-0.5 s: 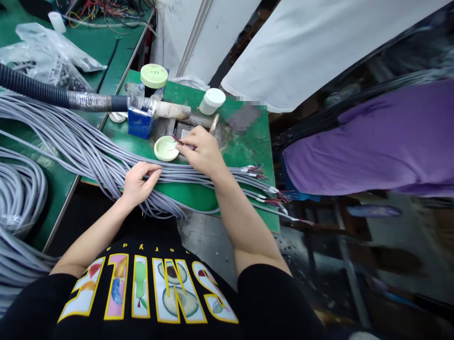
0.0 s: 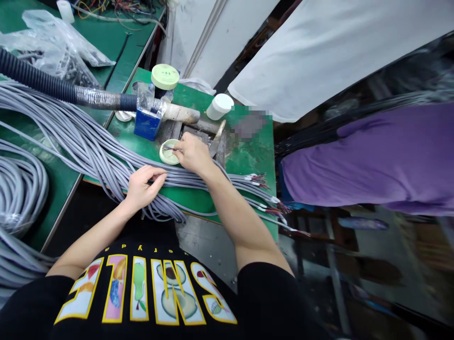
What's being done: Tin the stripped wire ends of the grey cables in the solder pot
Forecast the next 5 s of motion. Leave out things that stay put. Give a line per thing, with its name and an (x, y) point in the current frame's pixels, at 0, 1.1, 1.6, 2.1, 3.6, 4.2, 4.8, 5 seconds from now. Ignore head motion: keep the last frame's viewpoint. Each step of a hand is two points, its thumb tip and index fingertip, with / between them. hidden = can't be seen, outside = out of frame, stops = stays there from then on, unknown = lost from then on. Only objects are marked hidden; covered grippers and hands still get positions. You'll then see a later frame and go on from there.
grey cable with stripped wire ends: (193, 154) (221, 147) (278, 178) (255, 270) hidden hidden hidden hidden
grey cable with stripped wire ends: hidden hidden hidden hidden (225, 234) (287, 262) (213, 227) (213, 226)
left hand: (166, 174)/(168, 176) (165, 172)/(168, 175) (164, 171)/(167, 173) (196, 188)/(196, 184) (219, 202)/(221, 194) (225, 243)/(220, 240) (219, 217)/(208, 218) (216, 214)/(206, 211)
right hand: (173, 151)/(172, 152) (204, 140)/(202, 142) (267, 134)/(264, 151) (277, 268)/(268, 292) (237, 241)/(225, 236) (355, 277)/(320, 243) (207, 229)/(193, 221) (207, 228)/(194, 220)

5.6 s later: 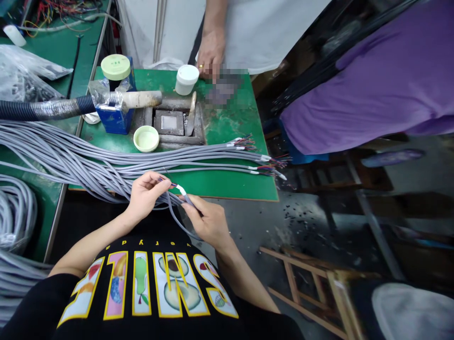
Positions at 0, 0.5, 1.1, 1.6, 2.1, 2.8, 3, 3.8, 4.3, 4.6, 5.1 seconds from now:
grey cable with stripped wire ends: (188, 200) (189, 198) (195, 194) (193, 184) (191, 175) (189, 172) (189, 171) (189, 163) (204, 136) (198, 134) (188, 118)
left hand: (172, 180)/(165, 184) (175, 192)/(171, 192) (176, 181)/(173, 183) (170, 177)/(168, 177) (164, 171)/(162, 170) (165, 164)/(162, 166) (165, 164)/(160, 167) (146, 159)/(142, 164) (140, 163)/(139, 169) stops
right hand: (185, 203)/(175, 201) (185, 201)/(174, 199) (189, 196)/(178, 185) (175, 177)/(170, 178) (170, 168)/(164, 170) (170, 164)/(165, 169) (169, 165)/(164, 168) (170, 156)/(167, 161) (152, 134)/(151, 138) (148, 138)/(149, 141) (168, 120)/(168, 122)

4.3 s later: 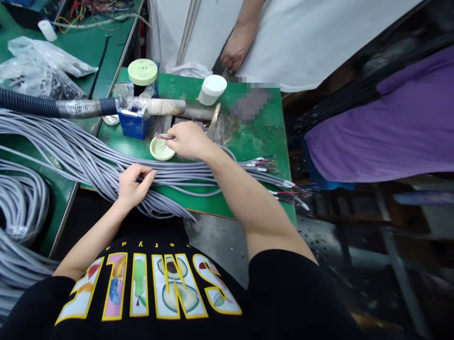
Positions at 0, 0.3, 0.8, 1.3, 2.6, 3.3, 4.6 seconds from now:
grey cable with stripped wire ends: (226, 151) (219, 148) (210, 130) (211, 132) (188, 143) (211, 131) (166, 162)
left hand: (155, 172)/(153, 176) (154, 172)/(152, 178) (153, 171)/(151, 177) (153, 171)/(151, 177) (152, 171)/(151, 178) (152, 171)/(151, 179) (141, 161)/(142, 159)
right hand: (169, 141)/(168, 145) (165, 145)/(165, 147) (188, 129)/(187, 130) (195, 130)/(195, 130) (170, 143)/(170, 146) (196, 132)/(196, 132) (157, 167)/(160, 169)

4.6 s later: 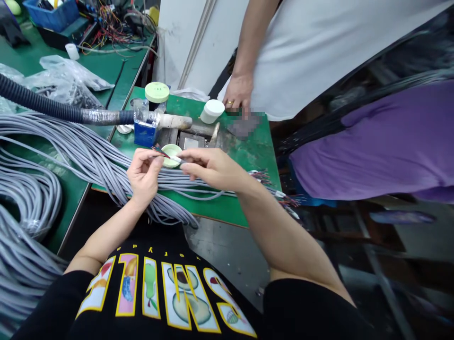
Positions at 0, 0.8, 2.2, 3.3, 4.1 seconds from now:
grey cable with stripped wire ends: (186, 162) (189, 199) (184, 197) (185, 198) (213, 200)
left hand: (164, 160)/(164, 159) (177, 185)/(183, 193) (170, 184)/(175, 187) (172, 179)/(173, 187) (163, 167)/(169, 168)
right hand: (178, 167)/(178, 169) (190, 178)/(186, 178) (179, 171)/(181, 176) (181, 168)/(178, 177) (188, 183)/(178, 177)

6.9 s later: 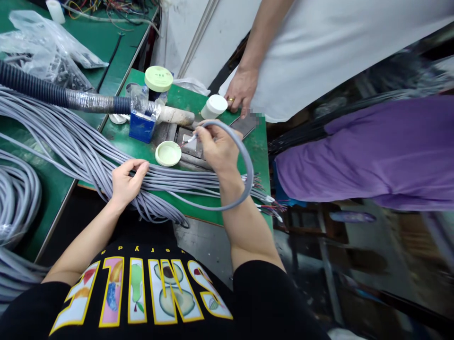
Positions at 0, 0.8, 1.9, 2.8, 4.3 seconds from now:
grey cable with stripped wire ends: (246, 158) (242, 149) (220, 250) (217, 242) (213, 234)
left hand: (146, 163)/(148, 167) (147, 164)/(148, 166) (207, 206)/(196, 210) (189, 192)/(179, 193) (186, 190)/(179, 192)
right hand: (196, 127)/(191, 131) (204, 124)/(203, 132) (195, 213)/(196, 229) (185, 196)/(187, 197) (180, 191)/(184, 191)

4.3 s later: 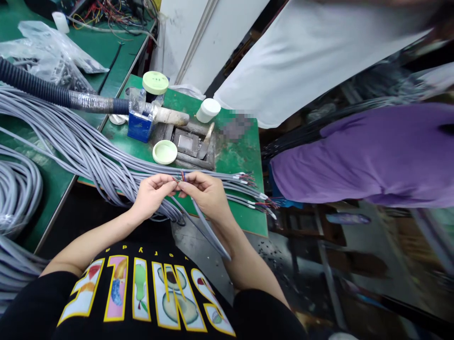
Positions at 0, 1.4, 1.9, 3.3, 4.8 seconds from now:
grey cable with stripped wire ends: (206, 223) (231, 173) (226, 171) (225, 214) (268, 266)
left hand: (181, 182)/(174, 185) (171, 179)/(171, 182) (171, 178)/(172, 182) (172, 179)/(171, 181) (245, 179)/(229, 192)
right hand: (176, 184)/(179, 185) (193, 146)/(198, 146) (192, 147)/(195, 146) (187, 178)/(182, 152) (328, 276)/(290, 272)

